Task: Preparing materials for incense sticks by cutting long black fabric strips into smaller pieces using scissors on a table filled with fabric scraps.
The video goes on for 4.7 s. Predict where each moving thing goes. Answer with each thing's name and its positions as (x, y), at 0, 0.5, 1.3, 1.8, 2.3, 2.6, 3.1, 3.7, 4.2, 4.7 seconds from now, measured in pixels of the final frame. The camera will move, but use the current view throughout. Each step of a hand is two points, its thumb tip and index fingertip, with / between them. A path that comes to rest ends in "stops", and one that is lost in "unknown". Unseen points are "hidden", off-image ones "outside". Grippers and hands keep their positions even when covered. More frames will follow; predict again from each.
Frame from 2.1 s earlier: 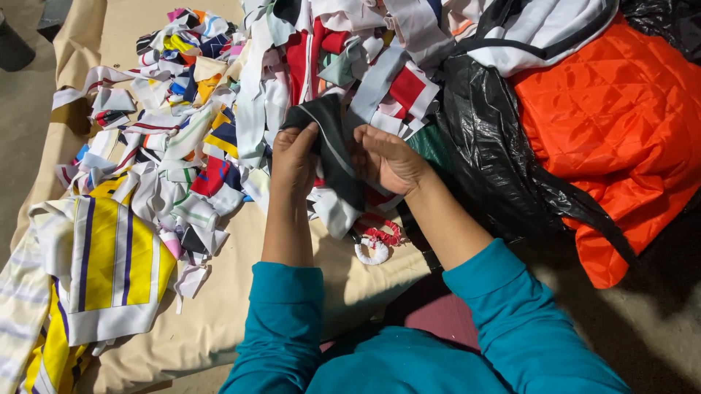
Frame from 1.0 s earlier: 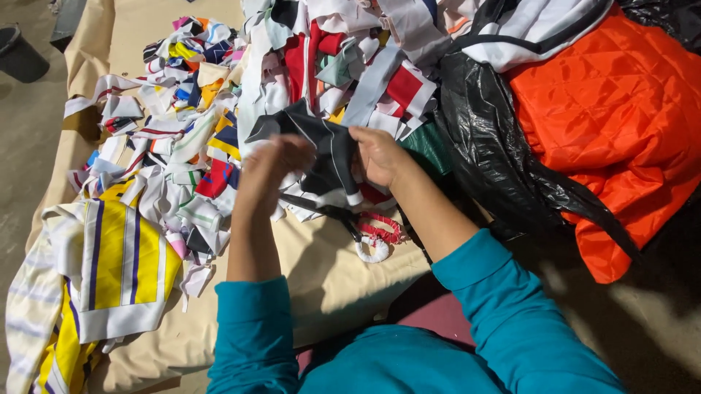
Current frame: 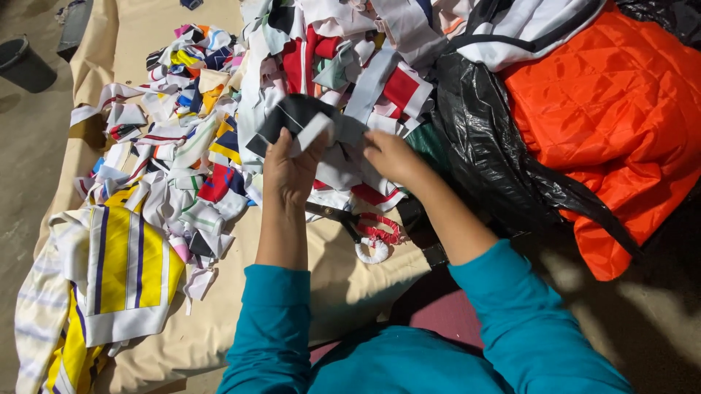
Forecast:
black fabric piece with white trim: (294, 121) (298, 127) (293, 128) (295, 128) (285, 124) (288, 125) (281, 120) (268, 120) (264, 124) (279, 121)
scissors with red and white wrapped handles: (350, 222) (345, 221) (384, 224) (428, 195) (333, 115) (323, 97) (335, 145) (327, 189) (349, 182) (349, 188)
left hand: (287, 128)/(290, 115) (304, 118)/(300, 121) (288, 119)/(290, 127) (293, 129)/(292, 132) (290, 121)/(287, 127) (295, 121)/(289, 123) (290, 132)/(285, 127) (243, 142)/(255, 112) (239, 135)/(248, 124) (235, 127)/(256, 118)
right hand: (367, 150)/(366, 138) (360, 241)/(363, 237) (416, 242)/(417, 237) (450, 224)/(442, 222) (350, 162)/(348, 144) (335, 144)/(342, 133) (359, 165)/(357, 175) (379, 199)/(374, 213) (374, 192)/(372, 204) (371, 198)/(369, 206)

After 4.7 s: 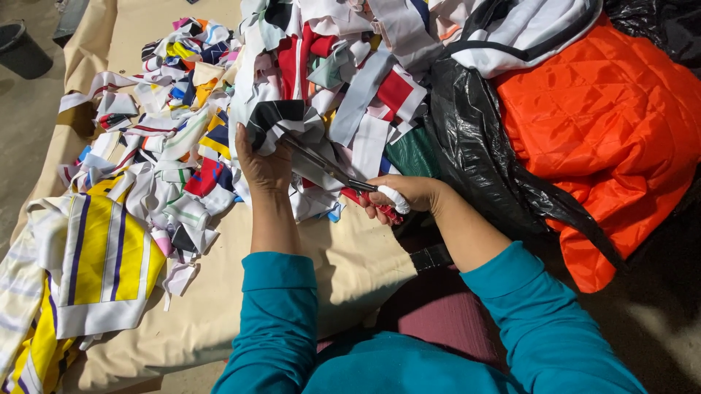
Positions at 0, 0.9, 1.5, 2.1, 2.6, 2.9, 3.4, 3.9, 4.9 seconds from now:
black fabric piece with white trim: (279, 118) (276, 121) (275, 121) (279, 127) (281, 124) (277, 123) (259, 108) (272, 111) (281, 115)
scissors with red and white wrapped handles: (345, 178) (343, 174) (343, 173) (341, 172) (340, 179) (340, 176) (346, 177) (343, 175) (337, 167)
left hand: (235, 122)/(256, 115) (243, 124)/(258, 125) (254, 128)/(255, 132) (263, 127)/(264, 134) (268, 114)/(280, 126) (264, 131)/(275, 129) (241, 112)/(269, 108) (268, 114)/(289, 119) (278, 109)/(305, 123)
right hand: (366, 199)/(363, 207) (361, 192)/(361, 202) (360, 189)/(361, 201) (356, 187)/(359, 202) (354, 198)/(356, 204) (356, 195)/(357, 204) (373, 197)/(366, 211) (358, 193)/(354, 205) (342, 197)/(348, 203)

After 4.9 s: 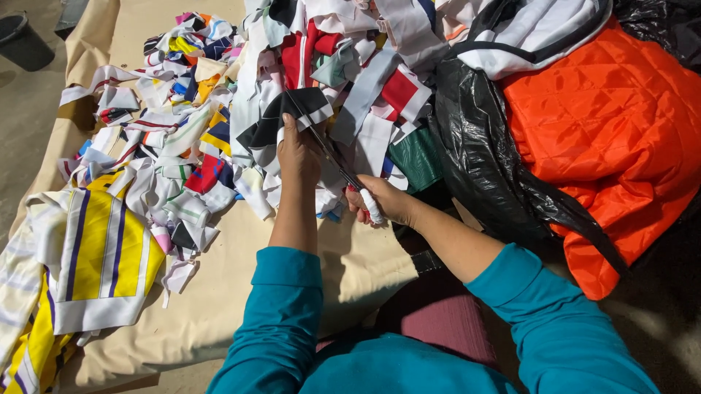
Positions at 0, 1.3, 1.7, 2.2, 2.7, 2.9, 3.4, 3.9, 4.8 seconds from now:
black fabric piece with white trim: (285, 112) (286, 116) (285, 116) (270, 109) (274, 112) (276, 112) (278, 114) stops
scissors with red and white wrapped handles: (340, 164) (337, 170) (334, 166) (324, 157) (327, 162) (327, 164) stops
left hand: (282, 105)/(309, 120) (293, 116)/(315, 121) (294, 119)/(315, 120) (272, 117)/(295, 119) (272, 127)/(291, 131) (274, 124)/(298, 129) (284, 123)/(306, 133) (285, 122)/(300, 130) (286, 116)/(312, 129)
right hand: (344, 194)/(350, 200) (338, 191)/(347, 211) (331, 186)/(342, 202) (329, 186)/(343, 191) (332, 194)/(345, 200) stops

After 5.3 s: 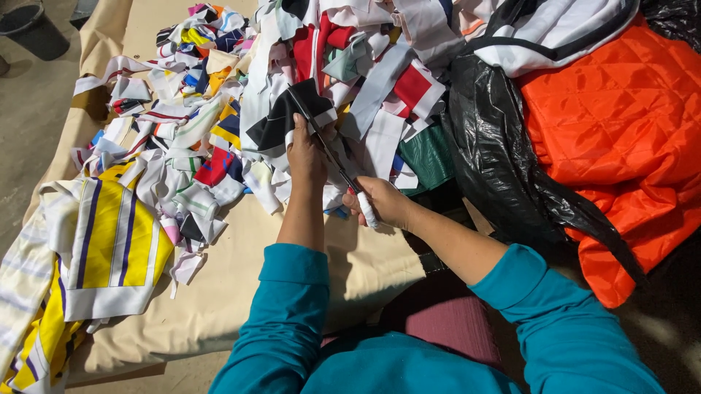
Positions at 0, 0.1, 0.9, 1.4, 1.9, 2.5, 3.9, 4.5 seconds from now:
left hand: (295, 105)/(321, 128) (297, 106)/(321, 126) (278, 111)/(294, 115) (292, 126)/(306, 126) (292, 119)/(309, 129) (301, 111)/(319, 137) (298, 126)/(308, 132) (298, 111)/(318, 135)

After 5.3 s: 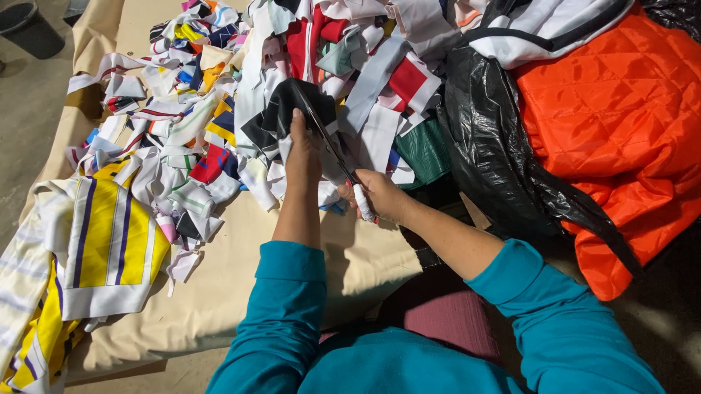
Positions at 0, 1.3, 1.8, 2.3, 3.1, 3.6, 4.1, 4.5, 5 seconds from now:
scissors with red and white wrapped handles: (337, 156) (334, 166) (336, 161) (334, 157) (334, 154) (331, 166) (333, 164) (333, 162) (332, 173)
left hand: (292, 110)/(305, 109) (264, 111)/(275, 103) (283, 104)/(298, 103) (281, 102)/(297, 111) (278, 101)/(302, 126) (279, 111)/(290, 114) (283, 108)/(295, 110) (289, 104)/(301, 110) (261, 103)/(279, 101)

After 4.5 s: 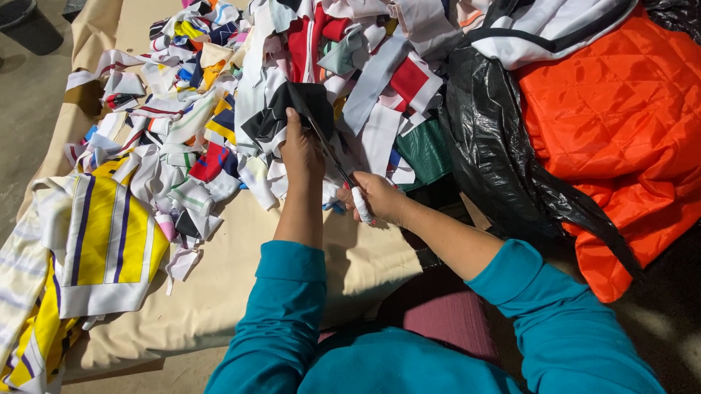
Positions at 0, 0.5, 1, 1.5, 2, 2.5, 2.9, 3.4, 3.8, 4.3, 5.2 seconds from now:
left hand: (290, 103)/(302, 109) (263, 102)/(280, 100) (271, 105)/(285, 101) (282, 107)/(300, 111) (290, 107)/(309, 116) (291, 108)/(309, 124) (290, 102)/(311, 121) (280, 111)/(294, 109) (289, 112)/(307, 119) (292, 110)/(305, 115) (280, 101)/(298, 103)

